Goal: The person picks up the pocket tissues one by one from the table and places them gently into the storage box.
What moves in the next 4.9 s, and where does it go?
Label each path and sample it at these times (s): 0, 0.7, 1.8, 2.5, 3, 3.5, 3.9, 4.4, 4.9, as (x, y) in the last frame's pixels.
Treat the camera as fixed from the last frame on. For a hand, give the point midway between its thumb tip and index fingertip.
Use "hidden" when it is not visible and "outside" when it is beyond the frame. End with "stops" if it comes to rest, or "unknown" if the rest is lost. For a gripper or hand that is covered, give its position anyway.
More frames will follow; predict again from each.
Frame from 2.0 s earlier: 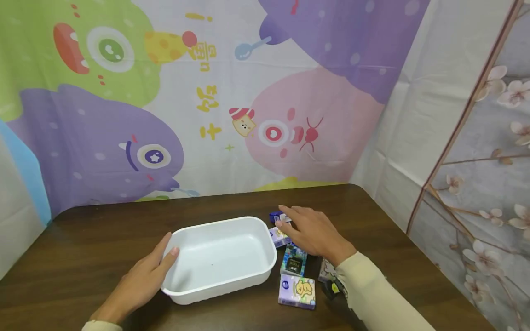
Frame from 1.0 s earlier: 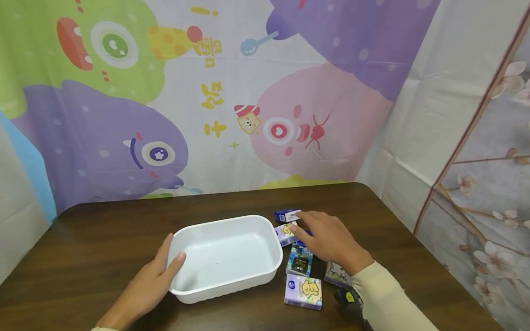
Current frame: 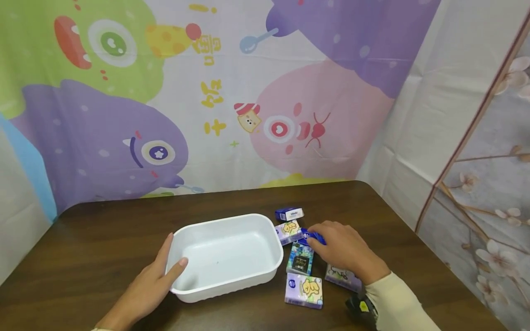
right hand: (302, 233) (310, 238) (312, 239) (314, 239) (314, 240) (314, 238) (314, 236) stops

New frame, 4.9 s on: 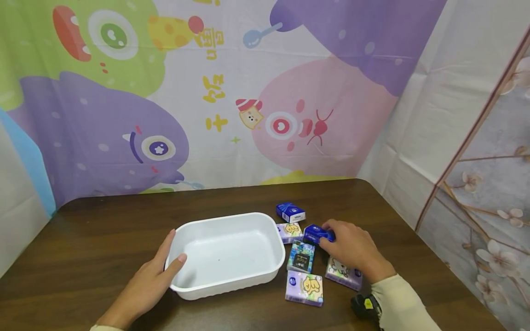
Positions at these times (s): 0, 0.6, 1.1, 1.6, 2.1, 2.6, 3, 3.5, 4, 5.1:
dark blue pocket tissue pack: (319, 235) (318, 233) (316, 232) (314, 234) (314, 233) (314, 233) (312, 233) (307, 232) (297, 228) (291, 225)
right hand: (316, 231) (314, 230) (312, 230) (311, 230) (312, 230) (312, 231) (310, 231) (305, 230) (296, 226) (291, 224)

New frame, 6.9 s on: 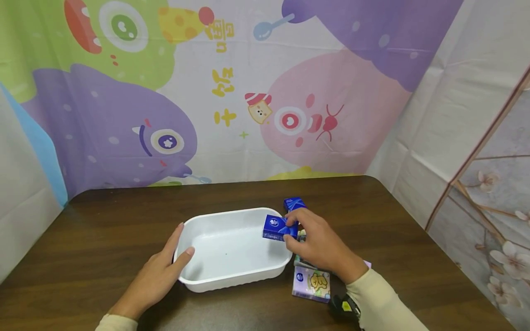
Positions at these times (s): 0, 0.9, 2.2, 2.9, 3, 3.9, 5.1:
dark blue pocket tissue pack: (280, 229) (272, 234) (266, 249) (265, 250) (266, 251) (264, 245) (266, 243)
right hand: (283, 228) (275, 234) (264, 245) (263, 245) (264, 245) (260, 246) (265, 244)

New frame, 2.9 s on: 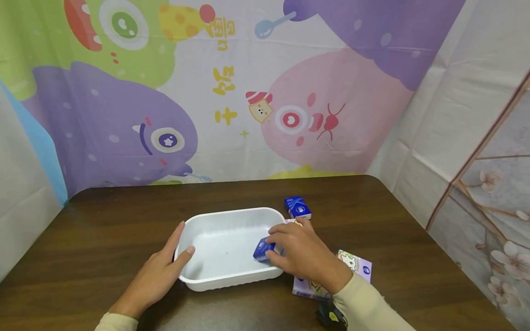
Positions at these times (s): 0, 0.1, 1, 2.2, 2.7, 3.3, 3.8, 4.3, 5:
right hand: (264, 244) (264, 244) (260, 245) (265, 243) (263, 241) (264, 237) (269, 229) (276, 224) (288, 216)

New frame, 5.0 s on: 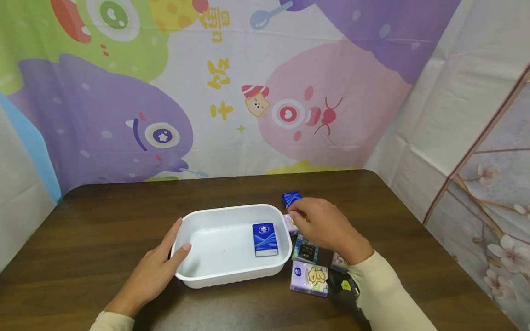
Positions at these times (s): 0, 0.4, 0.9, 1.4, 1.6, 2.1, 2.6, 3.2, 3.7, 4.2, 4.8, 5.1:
right hand: (285, 212) (290, 211) (293, 212) (296, 214) (297, 216) (298, 218) (298, 221) stops

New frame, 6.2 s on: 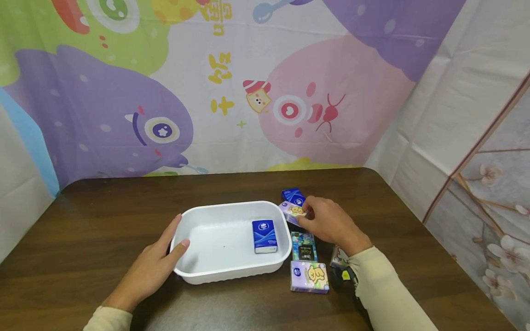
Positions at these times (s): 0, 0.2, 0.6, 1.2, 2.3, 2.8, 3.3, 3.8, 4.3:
lavender cartoon pocket tissue pack: (293, 213) (292, 212) (291, 209) (290, 206) (289, 203) (283, 204) (281, 207) (276, 214) (270, 221)
right hand: (295, 215) (296, 213) (295, 211) (296, 205) (294, 200) (290, 201) (287, 202) (281, 209) (273, 216)

